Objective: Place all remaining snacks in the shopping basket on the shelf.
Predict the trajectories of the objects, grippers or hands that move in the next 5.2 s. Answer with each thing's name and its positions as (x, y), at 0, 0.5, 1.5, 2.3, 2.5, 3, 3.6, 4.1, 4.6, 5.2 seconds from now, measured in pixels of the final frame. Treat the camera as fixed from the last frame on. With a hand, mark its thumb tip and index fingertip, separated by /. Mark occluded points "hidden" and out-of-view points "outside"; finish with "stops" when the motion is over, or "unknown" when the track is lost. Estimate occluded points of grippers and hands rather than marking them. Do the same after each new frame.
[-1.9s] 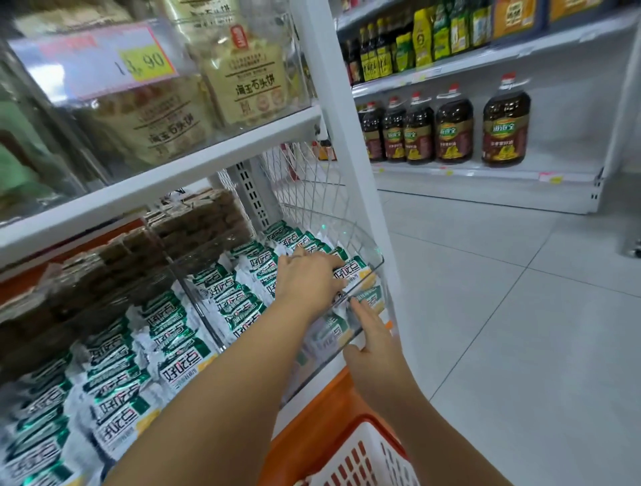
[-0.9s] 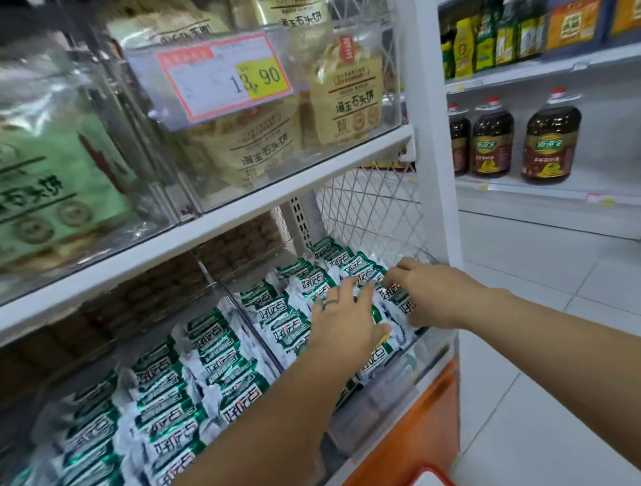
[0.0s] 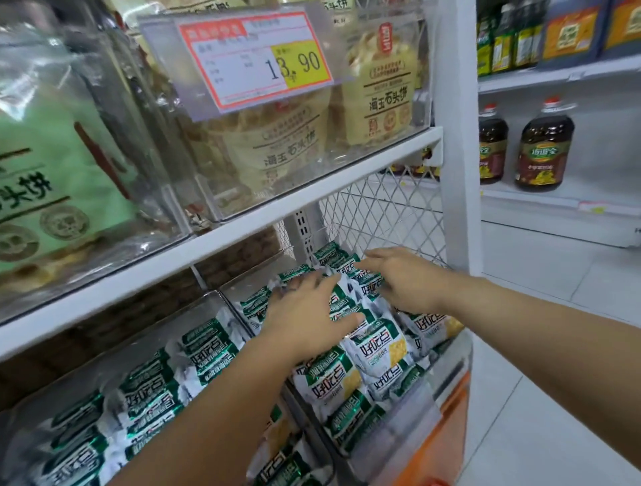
left hand: (366, 313)/(340, 266) (368, 329)/(335, 286) (317, 291)/(308, 271) (263, 320)/(259, 306) (270, 307)/(278, 291) (280, 307)/(271, 308) (347, 385)/(331, 301) (347, 387)/(330, 300) (381, 351)/(377, 297) (375, 348)/(380, 295)
right hand: (380, 285)/(349, 254) (375, 288)/(349, 266) (321, 267)/(323, 259) (290, 343)/(283, 314) (294, 335)/(281, 304) (389, 348)/(338, 311) (376, 337)/(347, 315) (377, 343)/(346, 319) (393, 346)/(389, 322) (396, 313)/(389, 284)

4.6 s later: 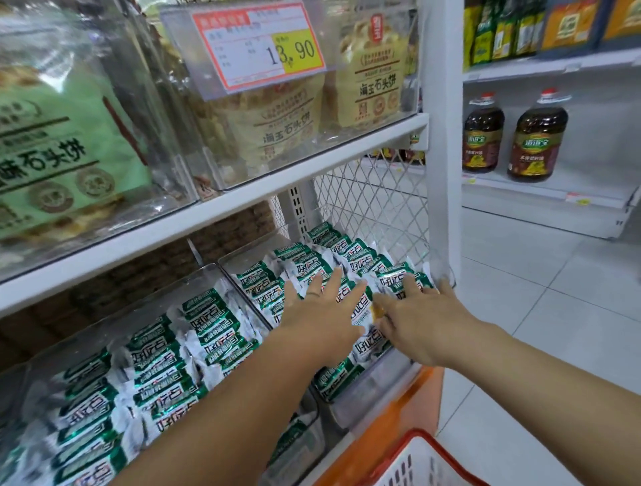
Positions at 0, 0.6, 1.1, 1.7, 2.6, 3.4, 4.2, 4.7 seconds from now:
left hand: (364, 319)/(364, 272) (359, 318)/(367, 271) (356, 319)/(358, 265) (237, 356)/(241, 312) (214, 445)/(177, 363) (218, 442)/(179, 363) (172, 392)/(150, 352) (163, 364)/(163, 339)
right hand: (375, 316)/(374, 296) (380, 288)/(376, 262) (388, 287)/(365, 268) (257, 390)/(247, 384) (190, 386)/(170, 327) (167, 374)/(192, 352) (168, 348)/(172, 319) (164, 343)/(181, 322)

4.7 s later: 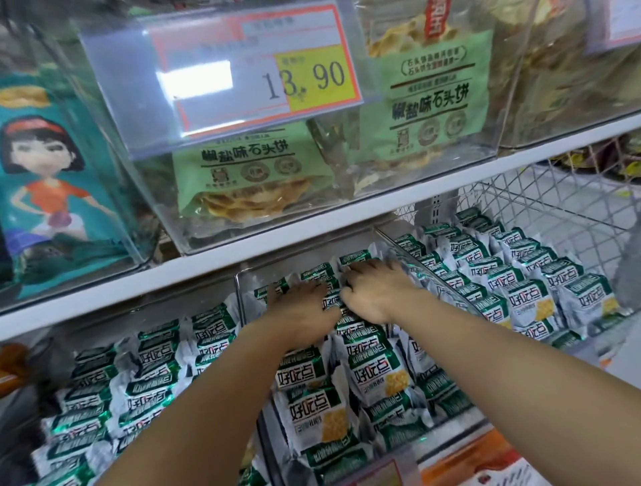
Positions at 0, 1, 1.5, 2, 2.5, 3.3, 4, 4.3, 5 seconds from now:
left hand: (337, 303)/(327, 284) (265, 305)/(291, 276) (301, 338)/(295, 326) (301, 371)/(295, 359) (340, 394)/(303, 333) (328, 391)/(298, 341) (184, 451)/(160, 372) outside/(158, 403) outside/(155, 371)
right hand: (339, 286)/(342, 272) (295, 392)/(287, 329) (316, 441)/(280, 351) (327, 438)/(307, 379) (305, 386)/(310, 311) (340, 406)/(336, 311) (190, 475)/(174, 412) (226, 430)/(178, 412) (193, 470)/(188, 339)

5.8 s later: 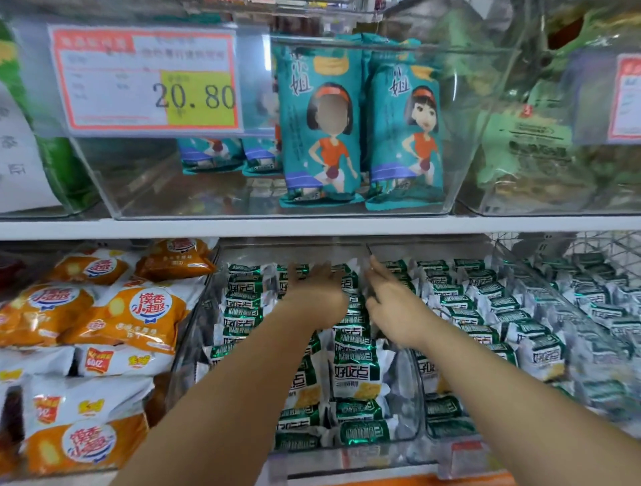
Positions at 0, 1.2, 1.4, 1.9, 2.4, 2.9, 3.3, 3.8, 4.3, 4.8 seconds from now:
left hand: (341, 291)/(340, 262) (270, 285)/(279, 277) (295, 291)/(300, 274) (283, 297)/(279, 288) (286, 285)/(288, 281) (234, 336)/(244, 300) (238, 385)/(244, 314) (237, 369)/(243, 309) (226, 358)/(236, 309) (219, 351)/(228, 315)
right hand: (367, 294)/(361, 260) (364, 303)/(345, 273) (367, 306)/(343, 281) (312, 316)/(305, 296) (280, 366)/(273, 310) (278, 389)/(282, 320) (238, 412)/(248, 316) (240, 349)/(240, 302) (259, 298)/(246, 279) (254, 294)/(247, 274)

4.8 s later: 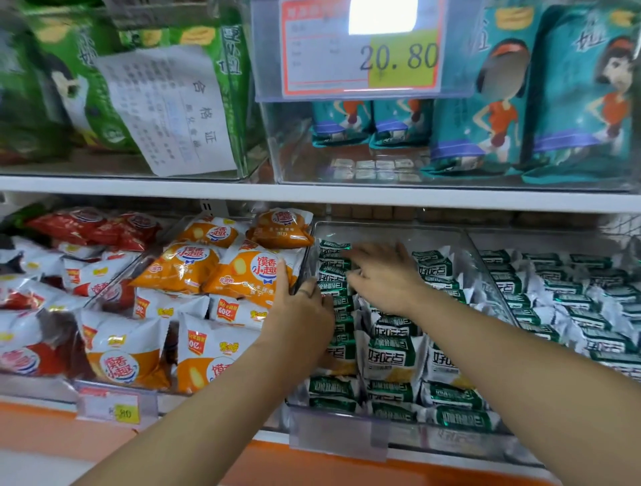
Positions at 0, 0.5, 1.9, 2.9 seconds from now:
left hand: (317, 318)/(323, 286) (319, 314)/(326, 281) (388, 357)/(390, 326) (408, 351)/(401, 300)
right hand: (348, 270)/(339, 250) (352, 282)/(330, 272) (405, 337)/(395, 316) (453, 380)/(437, 318)

